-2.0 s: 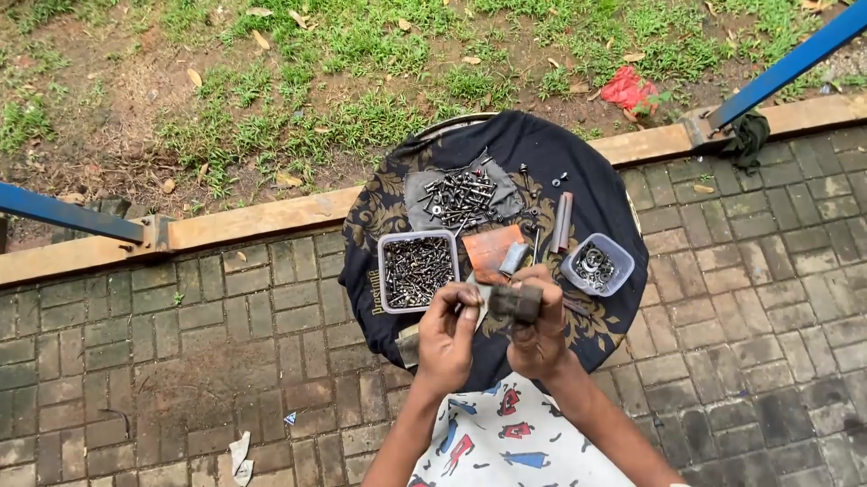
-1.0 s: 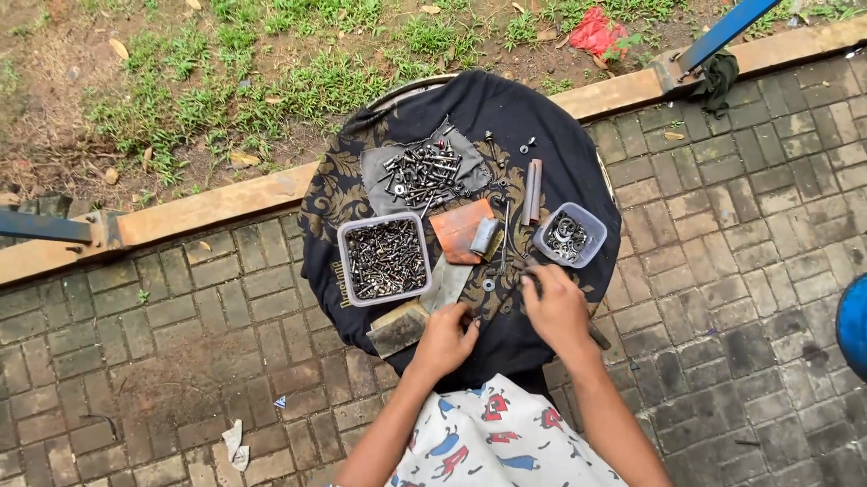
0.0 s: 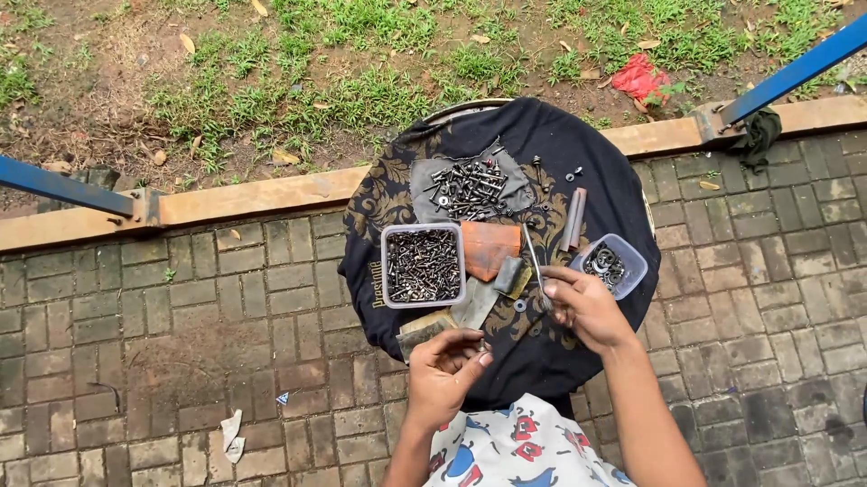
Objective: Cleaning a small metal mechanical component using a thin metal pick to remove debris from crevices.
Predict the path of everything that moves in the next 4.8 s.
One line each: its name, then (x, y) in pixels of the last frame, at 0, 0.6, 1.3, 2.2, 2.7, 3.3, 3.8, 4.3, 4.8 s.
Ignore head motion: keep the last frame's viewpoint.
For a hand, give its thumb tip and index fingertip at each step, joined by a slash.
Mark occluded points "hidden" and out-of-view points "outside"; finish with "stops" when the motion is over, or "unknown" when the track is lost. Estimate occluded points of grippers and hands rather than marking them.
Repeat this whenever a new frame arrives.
thin metal pick: (534, 260) (572, 331) (585, 321) (614, 376) (625, 374) (624, 376) (605, 378) (615, 381) (601, 378)
small metal bolt: (481, 349) (493, 352) (495, 343) (506, 350) (510, 348) (511, 347) (504, 345) (496, 344) (497, 339)
left hand: (489, 357)/(481, 337) (499, 362)/(493, 345) (490, 352)/(492, 348) (500, 356)/(499, 357) (504, 356)/(504, 355) (504, 356)/(504, 354) (498, 353)/(496, 351) (486, 354)/(483, 354) (489, 355)/(486, 354)
right hand: (544, 287)/(535, 273) (527, 343)/(536, 333) (532, 330)/(544, 325) (547, 361)/(566, 356) (556, 357)/(575, 355) (554, 364)/(573, 360) (536, 365)/(554, 360) (546, 363)/(565, 357) (533, 357)/(548, 353)

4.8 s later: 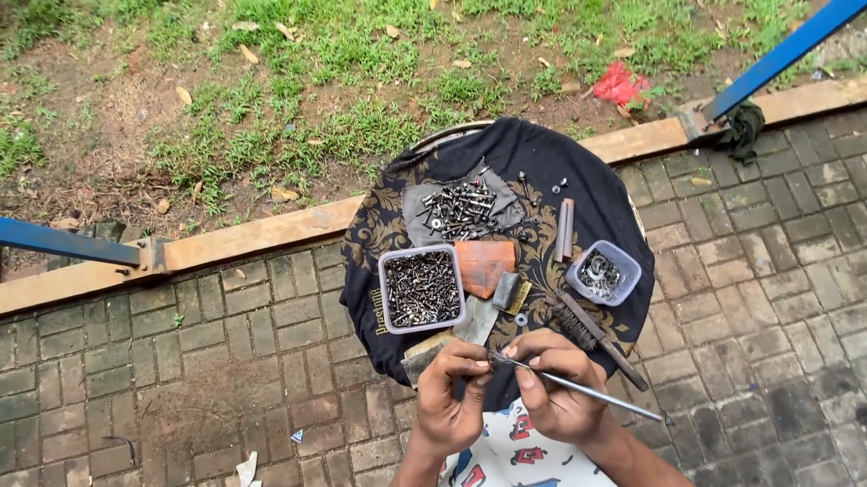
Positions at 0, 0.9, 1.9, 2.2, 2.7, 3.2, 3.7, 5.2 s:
thin metal pick: (577, 387) (600, 368) (603, 374) (610, 369) (607, 381) (608, 391) (611, 401) (631, 381)
small metal bolt: (489, 357) (496, 368) (505, 372) stops
left hand: (483, 373)/(480, 372) (491, 376)/(483, 374) (500, 379)/(493, 375) (498, 378)/(489, 377) (498, 381)/(490, 377) (501, 380)/(493, 375) (504, 379)/(499, 374) (499, 371)/(497, 371)
right hand: (524, 372)/(538, 367) (540, 356)/(554, 348) (541, 370)/(558, 363) (543, 359)/(560, 356) (545, 374)/(561, 371) (546, 384)/(564, 379) (544, 388)/(562, 380) (564, 364)/(584, 361)

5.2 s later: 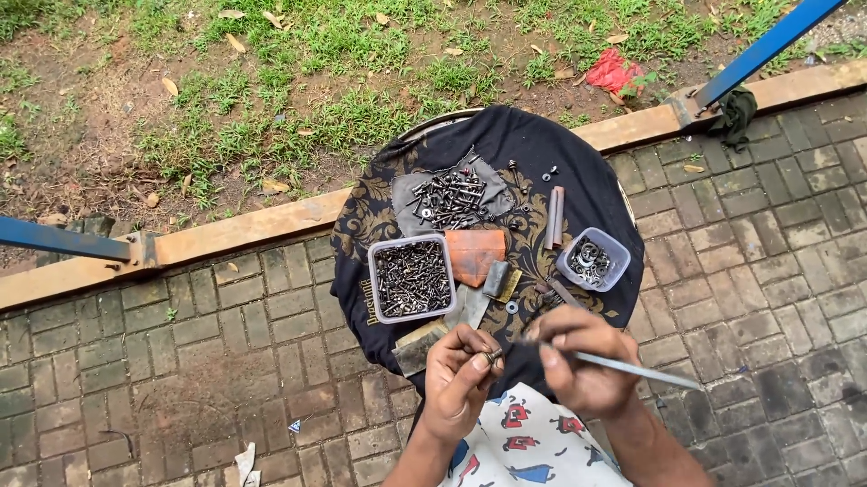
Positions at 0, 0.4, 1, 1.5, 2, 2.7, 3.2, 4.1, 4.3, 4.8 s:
thin metal pick: (612, 364) (589, 363) (616, 377) (675, 394) (682, 362) (658, 336) (623, 344) (630, 321) (623, 316) (628, 332)
small metal bolt: (493, 356) (492, 354) (498, 373) (548, 391) (581, 402) (574, 370) (538, 366) (528, 342) (530, 343) (537, 339)
left hand: (485, 357)/(483, 358) (488, 356)/(484, 355) (490, 374)/(487, 373) (541, 390)/(534, 389) (576, 411)/(567, 407) (563, 378)/(560, 371) (529, 373)/(528, 368) (525, 351)/(515, 350) (526, 351)/(515, 353) (534, 347)/(523, 349)
right hand: (547, 349)/(567, 346) (533, 356)/(545, 353) (557, 367)/(572, 366) (608, 391)/(619, 388) (624, 382)/(631, 373) (607, 357)/(605, 346) (569, 359)/(571, 353) (570, 333)/(573, 328) (566, 322)/(569, 317) (570, 333)/(573, 330)

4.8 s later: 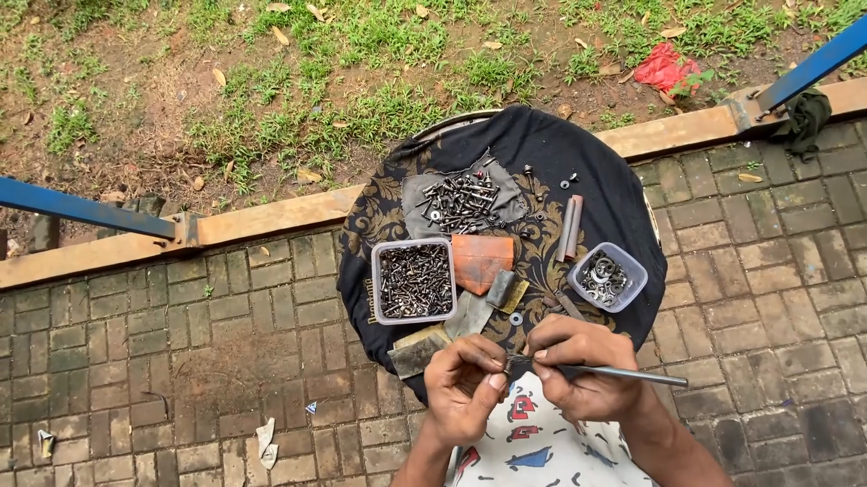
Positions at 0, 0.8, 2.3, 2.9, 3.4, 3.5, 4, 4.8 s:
thin metal pick: (600, 371) (607, 392) (598, 404) (588, 407) (572, 406) (578, 400) (576, 402) (590, 396)
small metal bolt: (507, 365) (503, 367) (496, 359) (495, 353) (492, 351) (491, 349) (493, 351) (500, 356)
left hand: (501, 374)/(492, 373) (499, 373)/(490, 371) (492, 361)/(484, 360) (490, 357)/(480, 356) (487, 355)/(477, 354) (485, 355)/(477, 353) (486, 354)/(476, 354) (496, 361)/(489, 361)
right hand: (538, 365)/(542, 362) (540, 378)/(547, 374) (535, 388)/(533, 371) (532, 395)/(531, 369) (521, 393)/(523, 370) (527, 385)/(526, 364) (527, 387)/(526, 369) (536, 390)/(535, 366)

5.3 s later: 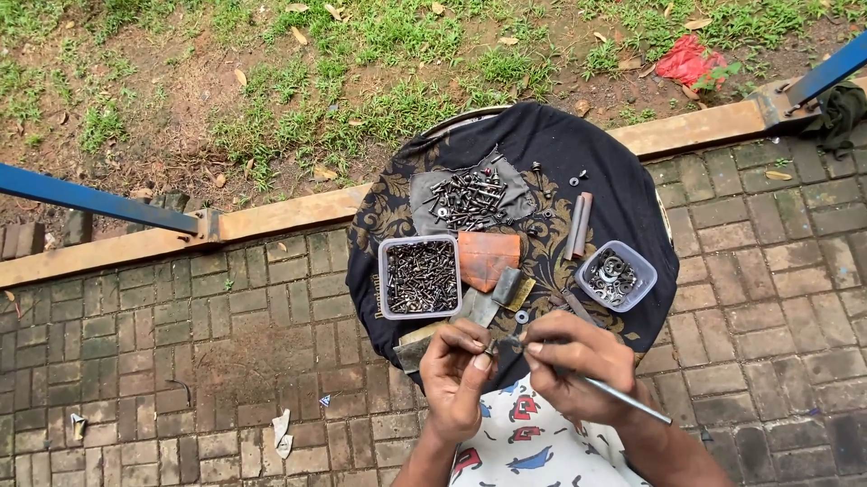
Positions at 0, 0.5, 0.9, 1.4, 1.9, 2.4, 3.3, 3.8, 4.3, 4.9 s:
thin metal pick: (593, 383) (590, 392) (592, 384) (600, 350) (599, 352) (595, 324) (520, 318) stops
small metal bolt: (488, 350) (488, 349) (496, 352) (498, 353) (501, 353) (499, 354) (498, 397) (487, 411) (486, 411) (451, 426)
left hand: (484, 355)/(474, 354) (485, 354)/(478, 352) (491, 358)/(485, 354) (492, 356)/(486, 354) (495, 358)/(490, 354) (491, 358)/(487, 359) (496, 396)/(493, 398) (476, 409)/(484, 406) (440, 396)/(449, 383) (447, 432)/(453, 417)
right hand: (530, 356)/(534, 350) (525, 374)/(529, 366) (531, 367)/(534, 357) (538, 351)/(546, 348) (536, 352)/(544, 349) (545, 325)/(549, 322) (504, 403)/(498, 391) (491, 414)/(494, 409) (488, 415)/(484, 411) (458, 428)/(449, 421)

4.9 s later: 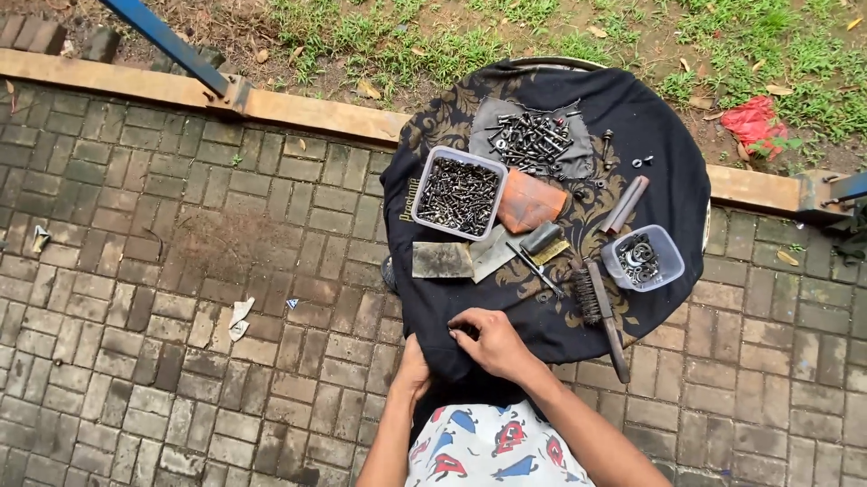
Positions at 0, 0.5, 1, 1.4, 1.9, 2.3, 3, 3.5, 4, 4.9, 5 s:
small metal bolt: (451, 329) (454, 330) (454, 335) (455, 333) (452, 335) (461, 333) (486, 338) (589, 162) hidden hidden hidden
left hand: (432, 343)/(441, 333) (454, 338)/(454, 328) (458, 345)/(454, 331) (459, 345)/(455, 333) (445, 322)/(448, 316) (429, 325)/(430, 318) (386, 338)/(394, 337) (388, 314)/(391, 315) (416, 206)/(418, 197) (438, 186)/(435, 182) (438, 184)/(434, 179)
right hand: (457, 332)/(450, 323) (462, 340)/(458, 339) (463, 340)/(454, 340) (460, 336)/(453, 333) (457, 344)/(453, 337) (468, 339)/(462, 325) (490, 337)/(489, 334) (591, 171)/(590, 154) (576, 271)/(567, 265) (591, 260)/(583, 255) (599, 272)/(594, 267)

